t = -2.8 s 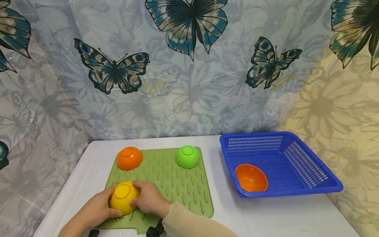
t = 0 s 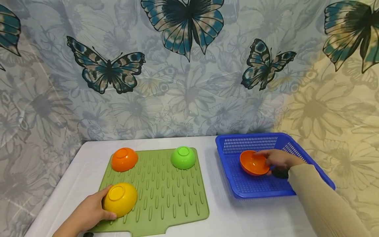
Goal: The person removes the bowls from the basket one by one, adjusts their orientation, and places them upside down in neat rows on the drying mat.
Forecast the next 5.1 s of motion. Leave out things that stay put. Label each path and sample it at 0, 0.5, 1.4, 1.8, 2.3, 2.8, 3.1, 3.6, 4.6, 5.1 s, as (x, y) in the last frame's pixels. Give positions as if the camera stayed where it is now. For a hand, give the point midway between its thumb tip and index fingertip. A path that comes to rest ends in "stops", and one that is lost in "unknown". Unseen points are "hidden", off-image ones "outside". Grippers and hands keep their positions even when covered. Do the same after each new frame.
orange plastic bowl: (255, 163) (259, 153) (226, 157) (200, 177) (193, 185) (191, 187) (189, 189) (189, 193) (197, 210) (196, 200)
left hand: (120, 201) (119, 201) (128, 181) (177, 181) (189, 185) (186, 187) (185, 189) (186, 203) (199, 227) (198, 222)
right hand: (266, 162) (272, 153) (239, 156) (215, 175) (206, 184) (205, 182) (215, 171) (213, 182) (209, 194) (210, 189)

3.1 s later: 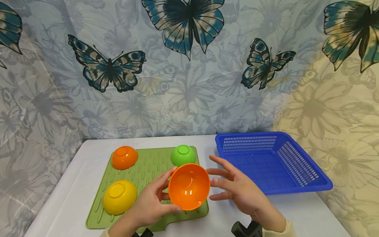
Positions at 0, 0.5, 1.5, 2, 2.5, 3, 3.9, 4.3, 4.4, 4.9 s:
orange plastic bowl: (189, 187) (189, 191) (197, 207) (196, 197) (193, 198) (190, 196) (190, 192) (190, 193) (190, 193) hidden
left hand: (185, 187) (187, 200) (199, 223) (198, 218) (195, 195) (191, 196) stops
right hand: (215, 169) (213, 180) (209, 192) (209, 187) (205, 188) (198, 191) stops

